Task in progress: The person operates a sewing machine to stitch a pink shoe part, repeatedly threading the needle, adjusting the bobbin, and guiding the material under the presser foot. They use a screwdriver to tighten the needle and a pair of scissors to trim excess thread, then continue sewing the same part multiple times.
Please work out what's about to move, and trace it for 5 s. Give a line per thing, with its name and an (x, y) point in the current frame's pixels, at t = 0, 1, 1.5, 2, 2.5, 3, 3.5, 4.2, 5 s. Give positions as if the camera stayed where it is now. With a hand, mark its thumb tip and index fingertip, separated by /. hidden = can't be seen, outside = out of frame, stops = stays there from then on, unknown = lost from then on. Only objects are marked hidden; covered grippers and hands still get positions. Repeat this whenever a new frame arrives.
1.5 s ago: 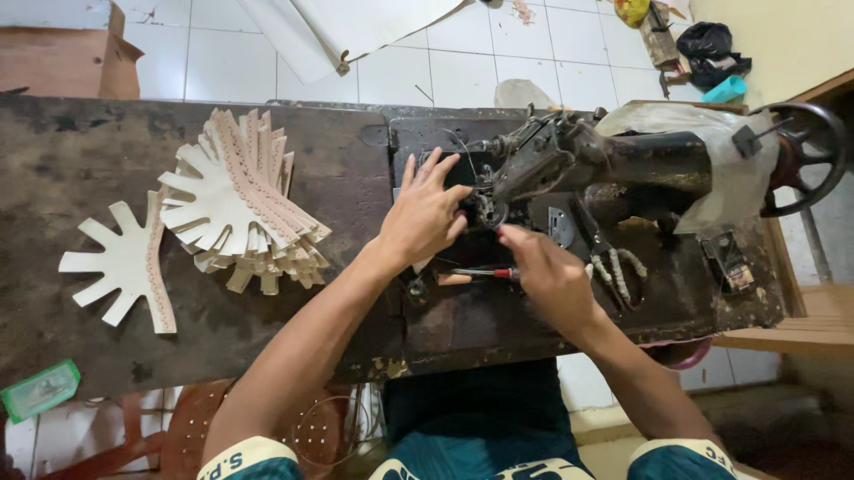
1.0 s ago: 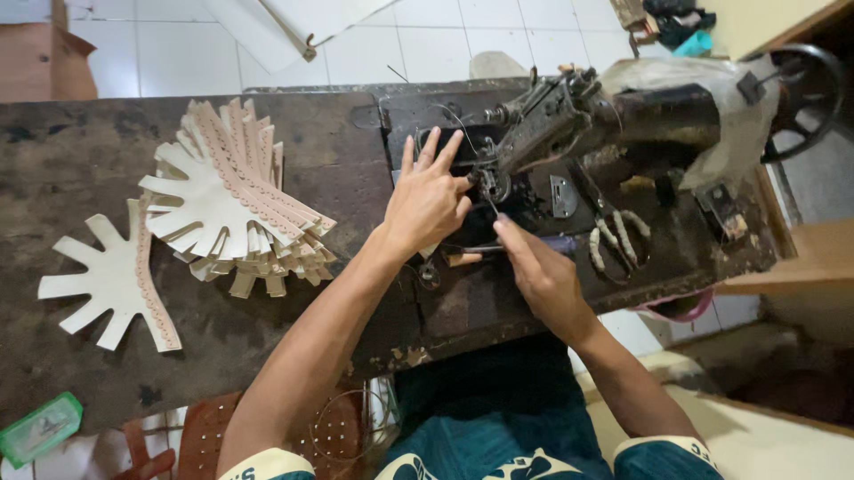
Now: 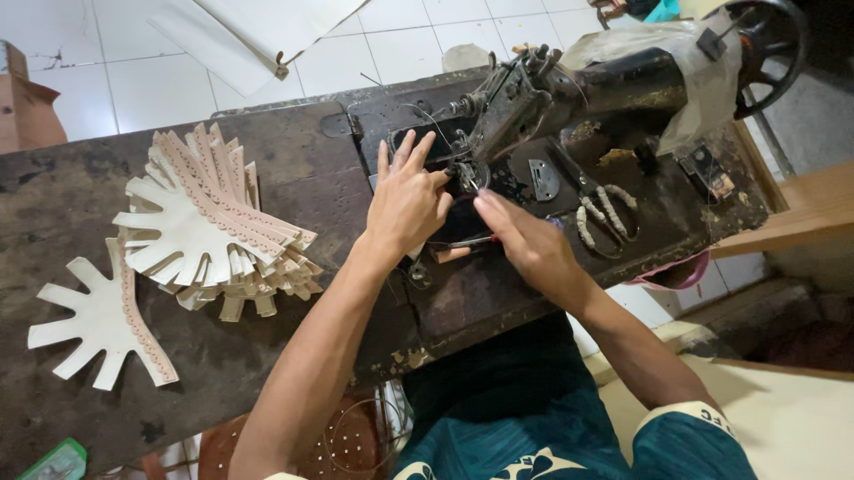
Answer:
small red-handled screwdriver: (480, 195) (520, 201) (544, 206) (561, 198) (587, 192) (561, 157) (509, 142) (517, 133) (496, 143)
white and pink fabric scrap: (415, 251) (415, 251) (437, 165) (471, 166) (457, 154) (453, 162) (452, 182) (421, 174) (420, 177)
left hand: (445, 197)/(444, 179) (456, 189)/(445, 176) (462, 190)/(462, 181) (480, 181)/(479, 160) (467, 163)/(462, 163) (456, 183)/(459, 159) (448, 185)/(452, 181) (398, 186)/(410, 173) (398, 186)/(409, 176)
right hand: (505, 225)/(481, 197) (544, 219)/(533, 201) (568, 219)/(565, 206) (579, 209)/(579, 195) (602, 206)/(609, 189) (571, 174)/(577, 152) (515, 144)/(510, 137) (532, 149)/(520, 130) (513, 166)/(500, 151)

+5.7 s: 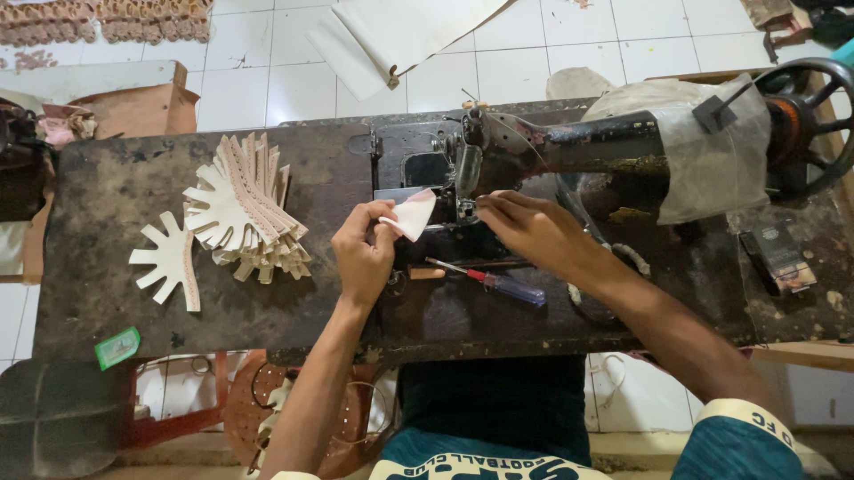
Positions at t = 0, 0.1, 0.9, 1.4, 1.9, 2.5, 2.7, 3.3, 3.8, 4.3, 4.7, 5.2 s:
small red-handled screwdriver: (478, 201) (476, 201) (480, 203) (485, 201) (490, 204) (486, 214) (485, 212) (480, 223) (472, 224) (464, 220) stops
white and pink fabric scrap: (412, 215) (412, 215) (411, 216) (411, 217) (411, 216) (412, 217) (411, 217) (415, 214) (419, 181) (414, 188) stops
left hand: (380, 222)/(390, 213) (380, 221)/(391, 213) (380, 223)/(389, 215) (379, 224)/(390, 216) (378, 224)/(389, 216) (378, 223)/(389, 216) (379, 224)/(389, 215) (382, 218)/(391, 210) (394, 178)/(397, 171) (387, 183)/(391, 178) stops
right hand: (495, 225)/(476, 207) (495, 221)/(477, 204) (500, 225)/(485, 205) (500, 220)/(496, 207) (501, 223)/(501, 210) (498, 232)/(492, 214) (500, 224)/(494, 212) (500, 245)/(488, 224) (482, 246)/(480, 225) (472, 244)/(473, 225) (470, 241)/(470, 222) (471, 238)/(478, 221)

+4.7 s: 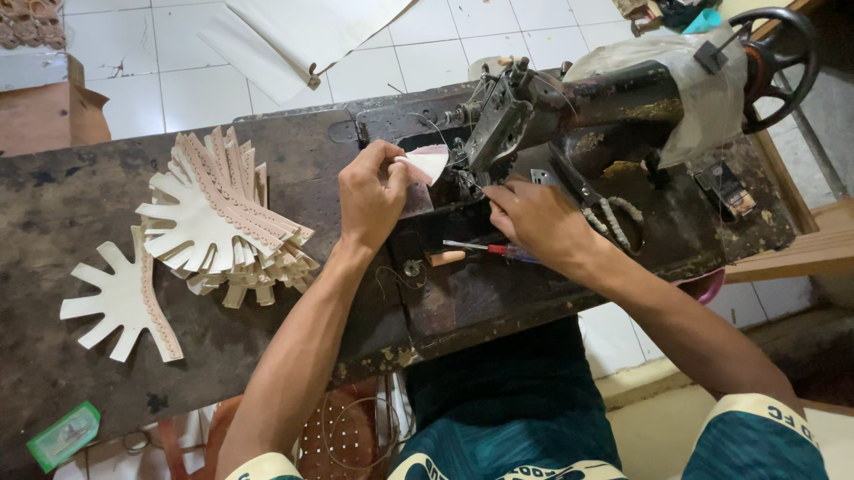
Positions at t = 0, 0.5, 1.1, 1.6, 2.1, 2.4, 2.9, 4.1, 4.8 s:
right hand: (493, 211)/(488, 192) (489, 209)/(490, 192) (496, 197)/(493, 183) (498, 186)/(491, 178) (494, 227)/(484, 194) (487, 227)/(476, 196) (491, 227)/(481, 199) (491, 234)/(468, 202) (512, 196)/(499, 182)

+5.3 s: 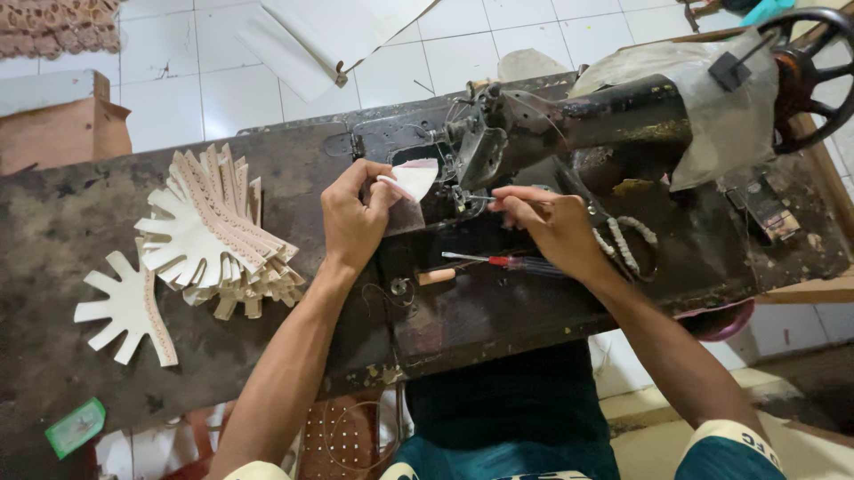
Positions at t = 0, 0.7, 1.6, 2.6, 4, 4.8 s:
left hand: (380, 180)/(389, 171) (374, 176)/(387, 169) (389, 185)/(393, 176) (436, 230)/(441, 218) (444, 215)/(444, 210) (439, 194)/(428, 194)
right hand: (510, 202)/(498, 193) (492, 179)/(482, 196) (496, 175)/(493, 188) (495, 164)/(489, 168) (479, 152)/(472, 131) (503, 178)/(507, 180)

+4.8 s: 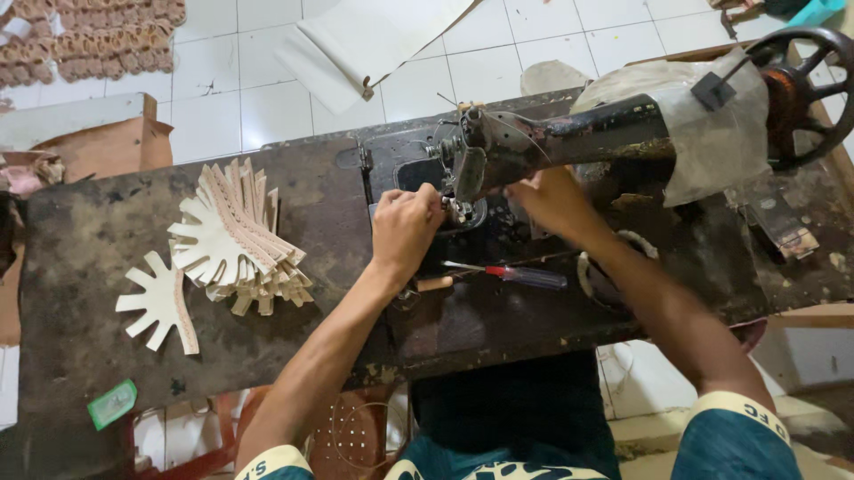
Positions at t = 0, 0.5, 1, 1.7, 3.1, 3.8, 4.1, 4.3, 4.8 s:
right hand: (509, 189)/(514, 192) (480, 249)/(475, 222) (469, 256)/(461, 229) (483, 258)/(459, 232) (479, 256)/(467, 237) stops

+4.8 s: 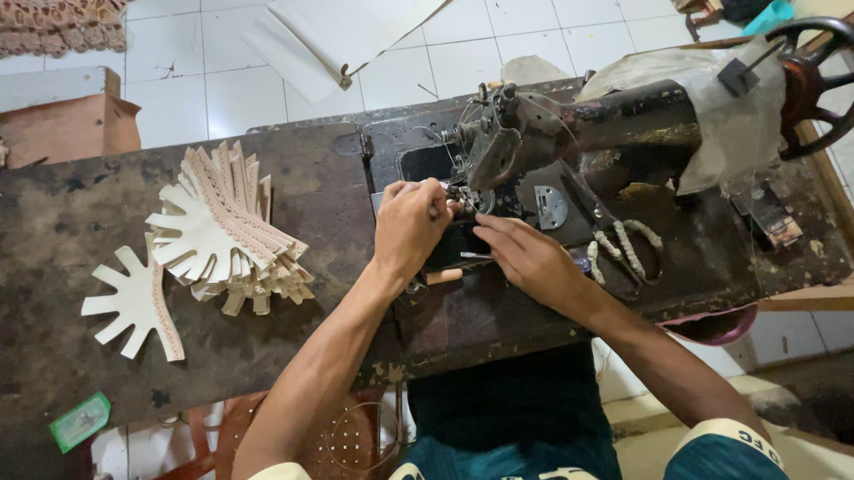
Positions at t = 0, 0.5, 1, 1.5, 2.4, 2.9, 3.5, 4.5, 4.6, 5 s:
right hand: (494, 250)/(478, 228) (497, 245)/(481, 221) (500, 248)/(484, 223) (496, 250)/(475, 225) (500, 252)/(479, 226) (501, 245)/(483, 224) (502, 243)/(483, 218) (503, 231)/(489, 227) (501, 222)/(491, 219) (492, 220)/(487, 203)

